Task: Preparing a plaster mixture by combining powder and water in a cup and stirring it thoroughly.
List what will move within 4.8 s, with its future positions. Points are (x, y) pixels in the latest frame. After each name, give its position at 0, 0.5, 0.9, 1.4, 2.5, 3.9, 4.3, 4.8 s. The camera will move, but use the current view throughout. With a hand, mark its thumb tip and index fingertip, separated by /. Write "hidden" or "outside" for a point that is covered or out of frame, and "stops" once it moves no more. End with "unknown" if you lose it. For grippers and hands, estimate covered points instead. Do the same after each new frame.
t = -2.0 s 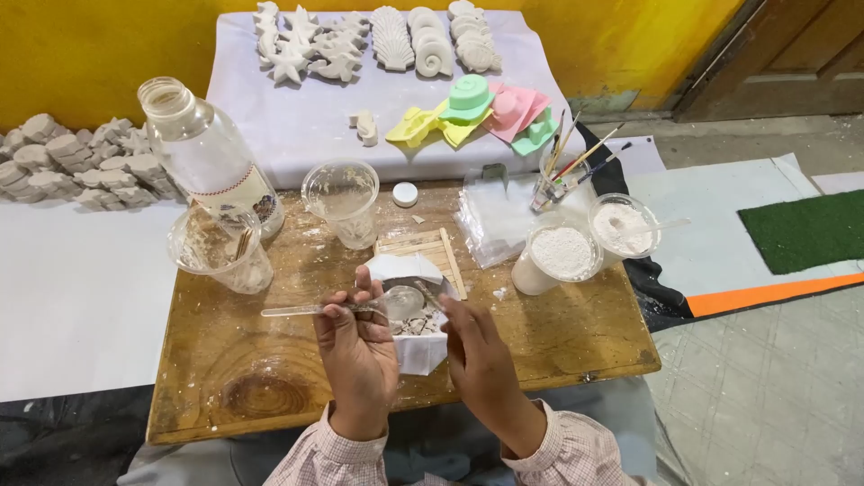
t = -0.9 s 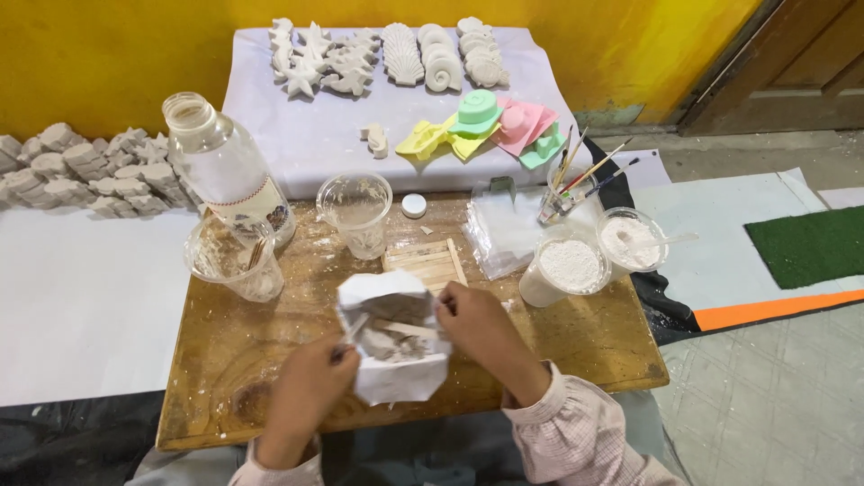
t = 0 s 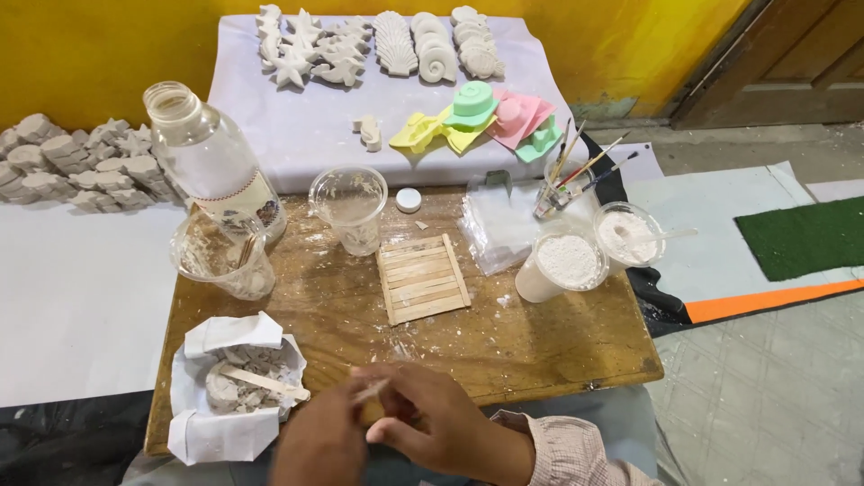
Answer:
clear plastic spoon: (370, 392) (474, 274) (495, 265) (468, 307) (487, 330) (549, 344) (542, 340) (455, 278)
clear plastic mixing cup: (351, 208) (351, 208) (378, 232) (455, 307) (471, 317) (537, 321) (528, 317) (438, 260)
clear plastic spoon: (663, 234) (663, 234) (663, 234) (663, 234) (669, 235) (613, 280) (622, 279) (624, 279)
left hand: (353, 416)/(360, 380) (400, 240)/(297, 216) (404, 254)/(341, 222) (475, 328)/(426, 279) (477, 352)/(448, 282) (530, 360)/(530, 280) (525, 362)/(517, 279) (464, 289)/(420, 235)
right hand: (367, 429)/(354, 376) (532, 316)/(517, 298) (553, 323)/(544, 297) (493, 323)/(479, 304) (681, 224)/(663, 233) (642, 284)/(617, 281) (652, 276)/(627, 275) (664, 277)/(640, 272)

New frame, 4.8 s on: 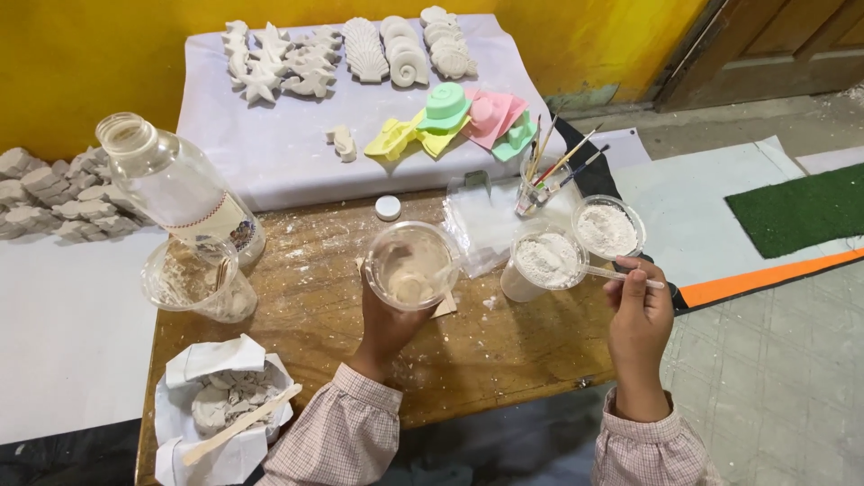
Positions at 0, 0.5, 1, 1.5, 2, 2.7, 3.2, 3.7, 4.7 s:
clear plastic spoon: (432, 283) (483, 315) (488, 318) (494, 325) (498, 324) (505, 322) (493, 321) (501, 323) (492, 317)
clear plastic mixing cup: (412, 267) (462, 302) (469, 310) (474, 312) (478, 310) (480, 309) (477, 309) (480, 311) (472, 308)
clear plastic spoon: (603, 273) (597, 273) (595, 272) (597, 270) (600, 264) (529, 311) (517, 318) (590, 269) (602, 264)
left hand: (442, 294)/(394, 243) (478, 342)/(445, 265) (483, 346)/(452, 274) (487, 353)/(461, 278) (488, 360)/(465, 276) (487, 350)/(464, 269) (486, 353)/(460, 269) (488, 353)/(464, 270) (496, 352)/(457, 265)
right hand: (642, 269)/(618, 265) (639, 268)/(611, 272) (636, 269)/(612, 272) (639, 265)/(614, 268) (660, 264)/(635, 267) (556, 318)/(550, 313) (558, 332)/(541, 333) (614, 281)/(601, 274) (662, 265)/(634, 266)

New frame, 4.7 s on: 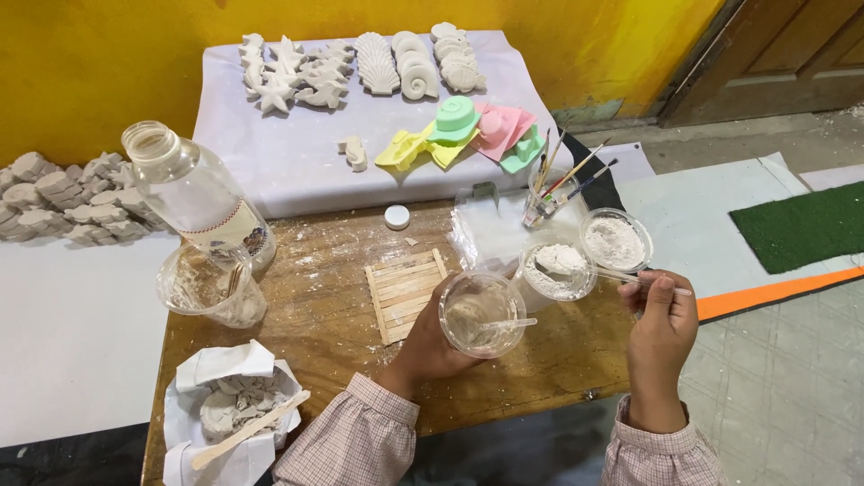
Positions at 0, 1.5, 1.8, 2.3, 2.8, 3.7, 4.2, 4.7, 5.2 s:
clear plastic spoon: (501, 325) (512, 326) (504, 319) (501, 328) (502, 324) (505, 327) (496, 329) (496, 313) (473, 317)
clear plastic mixing cup: (481, 316) (485, 317) (479, 315) (481, 319) (481, 318) (484, 319) (484, 315) (475, 309) (452, 296)
clear plastic spoon: (610, 274) (527, 332) (536, 336) (615, 276) (594, 283) (616, 272) (534, 320) (601, 299) (563, 282)
left hand: (505, 360)/(466, 272) (496, 363)/(468, 275) (494, 357)/(459, 273) (494, 363)/(462, 274) (494, 363)/(460, 275) (495, 366)/(463, 276) (497, 359)/(461, 274) (491, 348)/(451, 271) (475, 326)/(416, 266)
right hand: (670, 276)/(642, 276) (545, 349)/(534, 345) (575, 361)/(554, 352) (652, 292)/(632, 285) (620, 279)/(600, 282) (679, 273)/(650, 280) (565, 337)/(556, 332) (663, 318)/(637, 318) (577, 277)/(565, 287)

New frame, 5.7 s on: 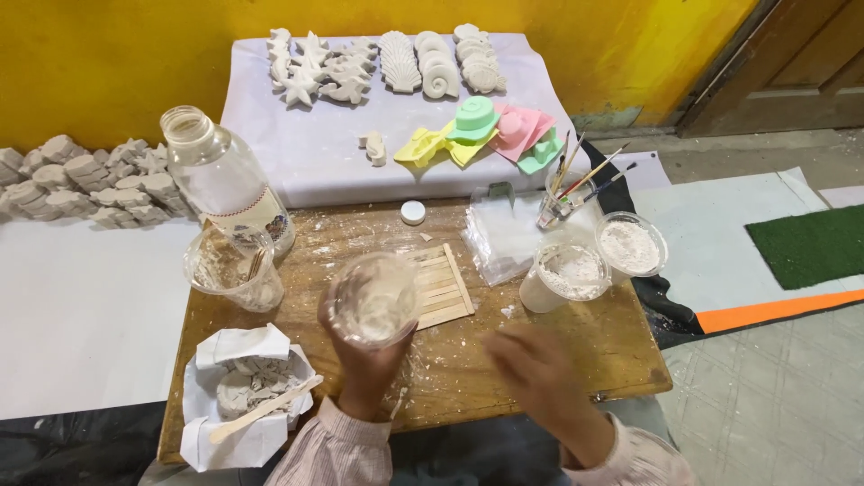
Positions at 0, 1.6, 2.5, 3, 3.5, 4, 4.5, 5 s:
flat wooden stick: (266, 409) (266, 409) (266, 409) (266, 409) (302, 392) (278, 377) (243, 388) (243, 388)
clear plastic spoon: hidden hidden (397, 354) (385, 337) (401, 338) (403, 339) (378, 352) (372, 341)
clear plastic mixing cup: (374, 301) hidden (373, 350) (359, 333) (373, 337) (376, 335) (349, 337) (349, 342)
clear water bottle with label: (228, 185) (230, 166) (305, 180) stops
right hand: (486, 356)/(485, 340) (229, 209)/(228, 130) (295, 217)/(318, 138) (299, 416)/(299, 367) (261, 446)/(269, 454) (196, 395)/(186, 373) (375, 190)/(373, 191) (290, 222)/(330, 144)

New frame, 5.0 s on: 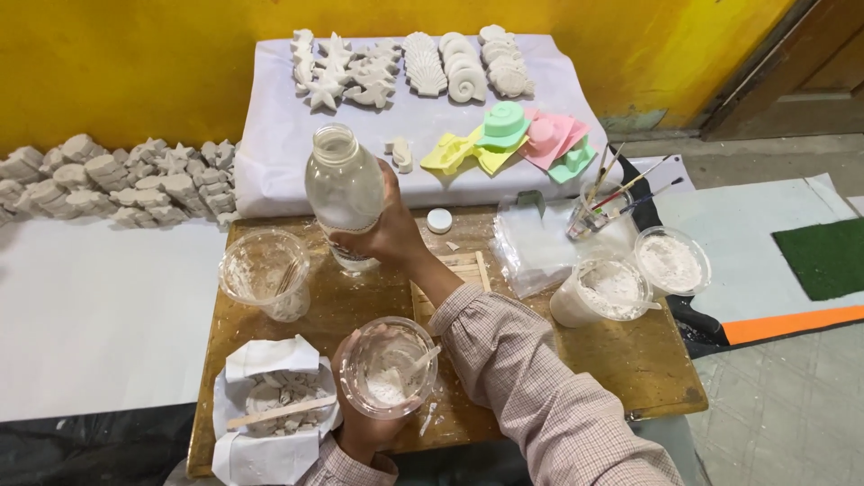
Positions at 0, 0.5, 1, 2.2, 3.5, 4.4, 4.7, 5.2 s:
clear plastic spoon: (413, 367) (426, 394) (457, 416) (466, 407) (471, 402) (419, 346) (415, 337) (413, 333)
clear plastic mixing cup: (389, 367) (402, 382) (428, 400) (437, 394) (440, 389) (396, 361) (391, 355) (390, 352)
clear water bottle with label: (346, 196) (396, 238) (444, 259) (451, 261) (458, 259) (368, 212) (341, 181) (342, 186)
left hand: (421, 400)/(354, 336) (427, 427)/(370, 343) (446, 455)/(409, 346) (447, 448)/(418, 335) (444, 416)/(419, 335) (431, 379)/(348, 341) (429, 378)/(345, 353) (431, 374)/(355, 364)
right hand: (330, 241)/(370, 158) (376, 275)/(419, 199) (423, 277)/(476, 233) (439, 284)/(489, 256) (455, 275)/(498, 256) (344, 252)/(389, 176) (317, 212)/(365, 139) (319, 223)/(369, 150)

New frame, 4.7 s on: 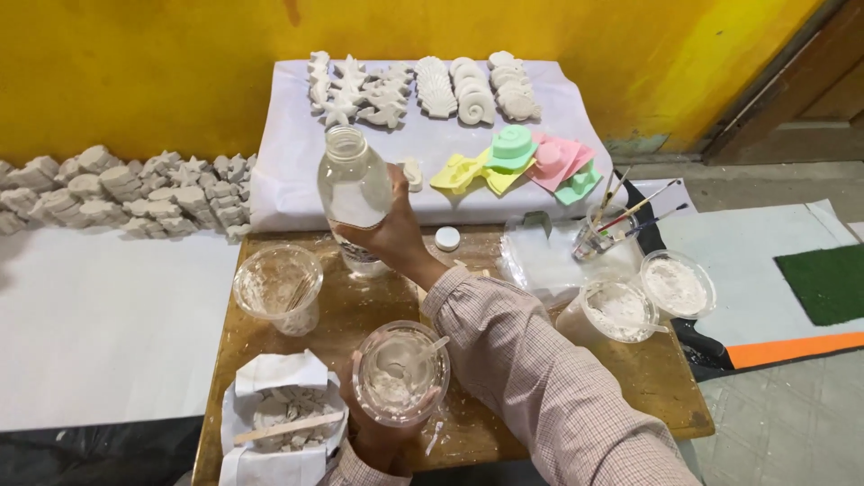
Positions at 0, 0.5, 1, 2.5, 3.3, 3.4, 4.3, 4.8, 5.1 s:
clear plastic spoon: (425, 355) (423, 351) (450, 348) (479, 328) (486, 336) (477, 336) (500, 339) (484, 322) (479, 318)
clear plastic mixing cup: (401, 373) (399, 369) (427, 364) (466, 312) (474, 312) stops
left hand: (438, 397)/(356, 370) (439, 393)/(365, 381) (469, 365)/(387, 353) (491, 327)/(444, 310) (496, 336)/(450, 311) (495, 340)/(452, 309) (498, 342)/(454, 309) (498, 344)/(456, 314) (493, 340)/(456, 313)
right hand: (334, 230)/(382, 161) (335, 241)/(385, 172) (480, 346)/(472, 308) (500, 321)/(489, 317) (493, 343)/(491, 339) (479, 345)/(482, 340) (526, 343)/(513, 342) (496, 323)/(487, 328) (487, 322)/(480, 326)

